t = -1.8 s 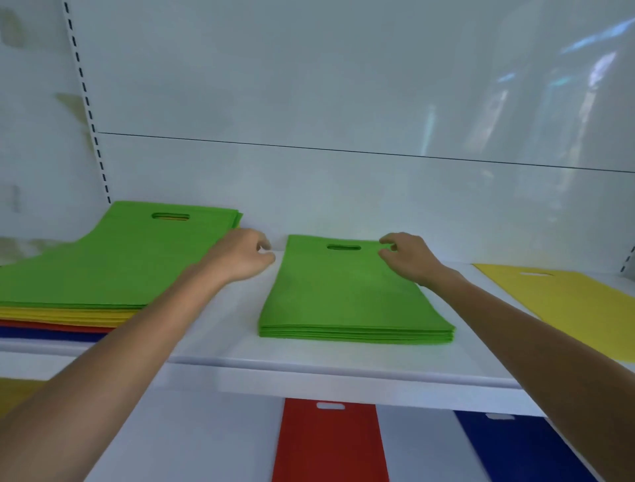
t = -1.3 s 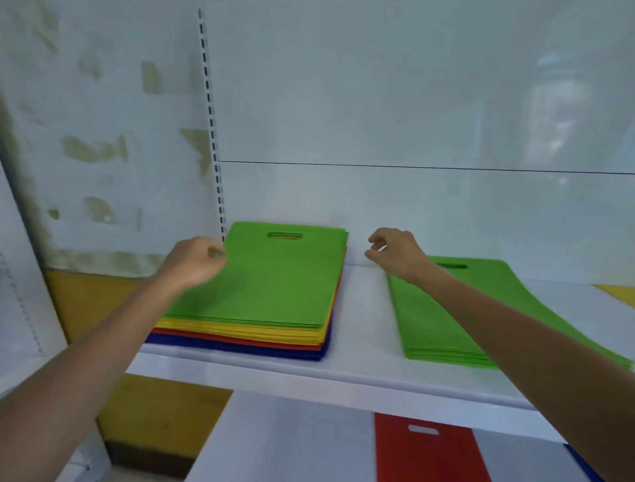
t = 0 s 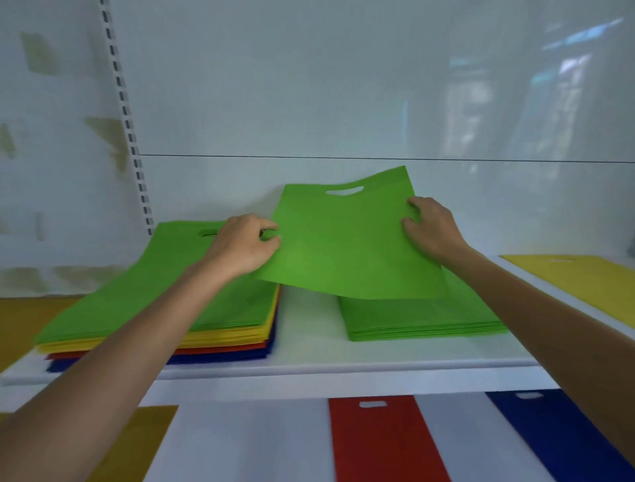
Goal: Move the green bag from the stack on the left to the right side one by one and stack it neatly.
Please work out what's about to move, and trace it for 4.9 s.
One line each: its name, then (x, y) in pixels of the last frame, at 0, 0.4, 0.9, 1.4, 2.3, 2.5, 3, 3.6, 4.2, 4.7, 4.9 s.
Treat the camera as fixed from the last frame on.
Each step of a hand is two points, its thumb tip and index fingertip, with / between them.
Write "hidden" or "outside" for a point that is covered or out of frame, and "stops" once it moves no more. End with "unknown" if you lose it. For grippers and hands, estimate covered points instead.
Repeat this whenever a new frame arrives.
green bag: (345, 238) (411, 269) (399, 282) (401, 282) (401, 282) (401, 282) (401, 282) hidden hidden hidden hidden
green bag: (159, 273) (159, 273) (159, 273) (159, 273) (227, 274) (240, 268) (350, 256) (396, 282) (403, 281) stops
left hand: (278, 234)/(276, 220) (361, 271)/(351, 261) (356, 291)/(347, 283) (294, 237)/(293, 233) (130, 274)/(127, 271) (144, 264)/(145, 248) (285, 242)/(284, 234) (360, 288)/(343, 286) (339, 253)/(333, 255) (178, 257)/(178, 255) (129, 284)/(122, 288)
right hand: (404, 215)/(410, 195) (470, 249)/(465, 240) (455, 276)/(446, 272) (432, 236)/(426, 225) (269, 264)/(288, 266) (293, 256)/(300, 246) (411, 221)/(408, 212) (447, 275)/(449, 279) (438, 255)/(441, 251) (305, 251)/(316, 252) (276, 257)/(294, 259)

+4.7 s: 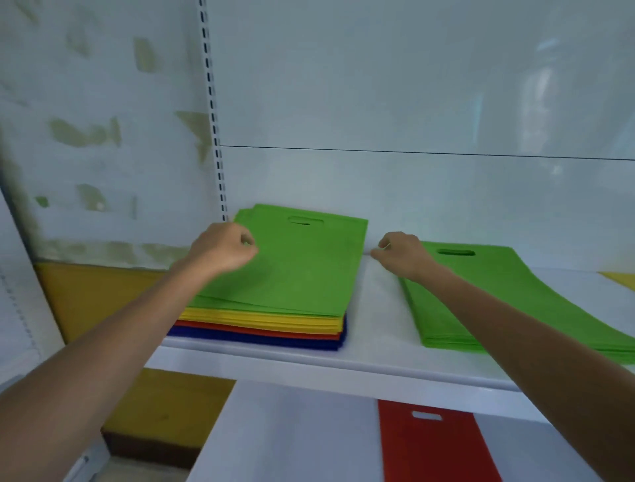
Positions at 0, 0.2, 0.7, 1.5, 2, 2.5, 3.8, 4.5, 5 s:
green bag: (286, 260) (282, 259) (280, 259) (485, 276) (484, 290) (484, 302) (484, 302) (484, 302) hidden
green bag: hidden hidden hidden (267, 259) (267, 259) (267, 259) (284, 261) (476, 257) (485, 289)
left hand: (255, 243)/(254, 241) (211, 264)/(204, 267) (201, 256)/(208, 243) (420, 273)/(410, 258) (434, 298)/(422, 288) (383, 252)/(381, 247) (213, 249)/(208, 248) (420, 237)/(400, 234) (433, 298)/(418, 299)
right hand: (374, 247)/(384, 249) (345, 252)/(362, 254) (361, 251)/(350, 238) (549, 249)/(546, 236) (539, 288)/(534, 289) (500, 254)/(488, 242) (350, 256)/(358, 257) (532, 233)/(533, 217) (524, 286)/(530, 287)

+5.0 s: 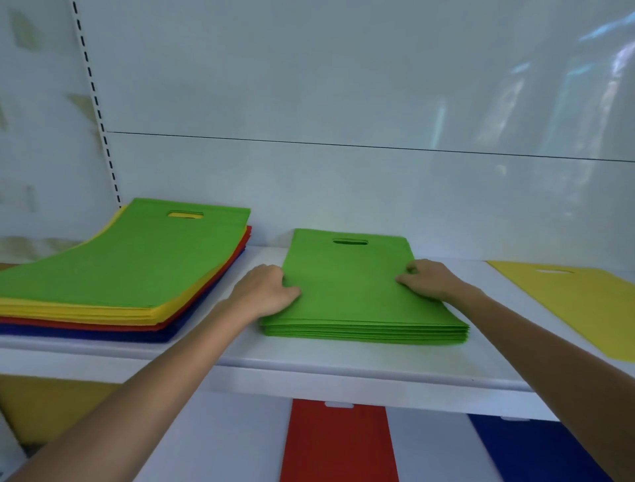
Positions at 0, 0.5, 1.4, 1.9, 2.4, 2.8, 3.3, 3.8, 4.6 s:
green bag: (144, 253) (144, 253) (137, 254) (170, 252) (322, 248) (352, 279) (351, 276) (328, 270) (329, 293)
green bag: hidden hidden hidden (146, 255) (146, 255) (146, 255) (146, 255) (146, 255) (125, 252)
left hand: (299, 287)/(287, 289) (242, 234)/(240, 239) (52, 256)/(55, 245) (86, 229)/(99, 226) (253, 238)/(252, 224) (293, 287)/(281, 287) (301, 278)/(291, 274) (146, 234)/(150, 226) (46, 260)/(45, 250)
right hand: (396, 274)/(407, 275) (377, 240)/(381, 235) (210, 255)/(224, 256) (254, 225)/(262, 220) (377, 227)/(395, 197) (400, 282)/(409, 269) (405, 274)/(412, 270) (302, 226)/(312, 225) (198, 258)/(212, 259)

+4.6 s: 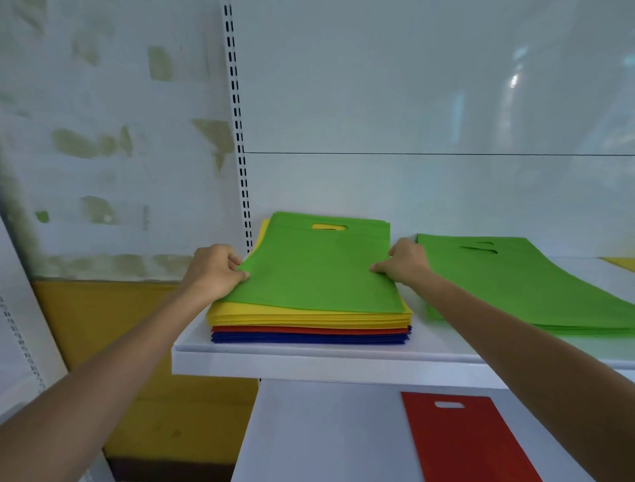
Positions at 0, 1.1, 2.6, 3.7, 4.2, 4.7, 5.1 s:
green bag: (317, 263) (467, 230) (564, 276) (564, 276) (564, 276) hidden hidden
green bag: hidden (418, 276) (418, 276) (393, 251) (530, 261) (532, 279) (535, 279)
left hand: (248, 274)/(240, 265) (355, 220)/(364, 220) (363, 240)/(353, 229) (309, 238)/(309, 230) (465, 268)/(449, 267) (518, 294)/(468, 270) (547, 323)/(475, 269)
right hand: (369, 266)/(389, 266) (508, 211)/(494, 197) (473, 240)/(471, 230) (439, 230)/(436, 216) (572, 245)/(557, 227) (569, 270)/(576, 277) (586, 295)/(574, 266)

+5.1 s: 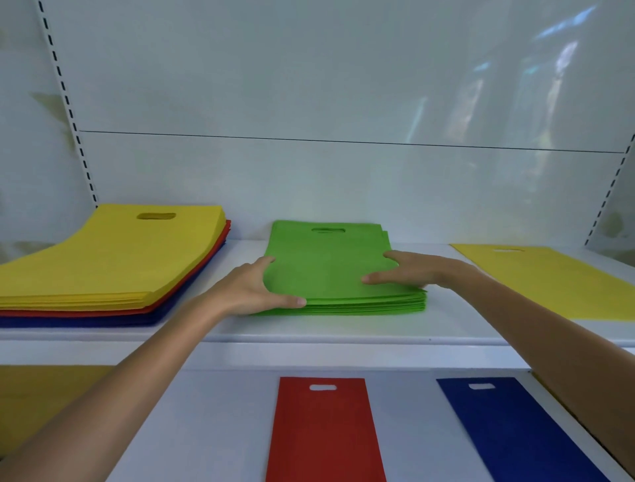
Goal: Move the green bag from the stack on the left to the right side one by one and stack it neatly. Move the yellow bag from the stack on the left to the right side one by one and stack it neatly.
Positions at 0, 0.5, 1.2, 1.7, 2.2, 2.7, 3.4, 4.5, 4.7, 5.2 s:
yellow bag: (124, 248) (124, 248) (124, 248) (124, 248) (131, 251) (181, 235) outside (533, 272) (518, 286) (511, 287)
left hand: (306, 303)/(276, 252) (303, 309)/(275, 253) (246, 278)/(240, 226) (5, 259)/outside (36, 257)/(28, 252) (58, 210)/(81, 202) (612, 343)/(615, 319) (521, 258)/(509, 245) (530, 286)/(501, 271) (522, 283)/(500, 273)
right hand: (361, 276)/(381, 250) (370, 289)/(381, 253) (319, 231)/(337, 221) (184, 229)/(208, 232) (192, 245)/(199, 246) (243, 215)/(243, 199) outside (613, 248)/(606, 228) (606, 275)/(597, 274) (618, 277)/(596, 263)

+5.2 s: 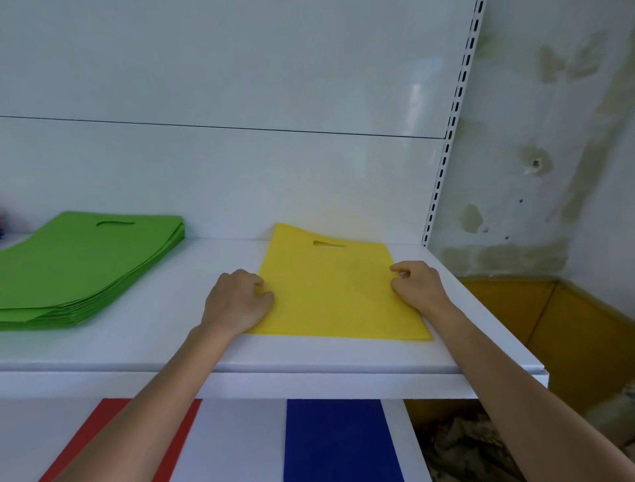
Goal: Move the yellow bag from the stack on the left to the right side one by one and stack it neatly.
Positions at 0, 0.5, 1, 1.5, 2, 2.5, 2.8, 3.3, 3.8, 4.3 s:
yellow bag: (329, 287) (327, 288) (313, 266) stops
left hand: (269, 288)/(263, 276) (272, 286)/(269, 273) (255, 272)/(252, 261) outside outside outside outside outside outside outside
right hand: (398, 280)/(391, 263) (394, 280)/(387, 270) (382, 265)/(383, 254) (9, 264)/(3, 227) outside outside outside outside outside outside

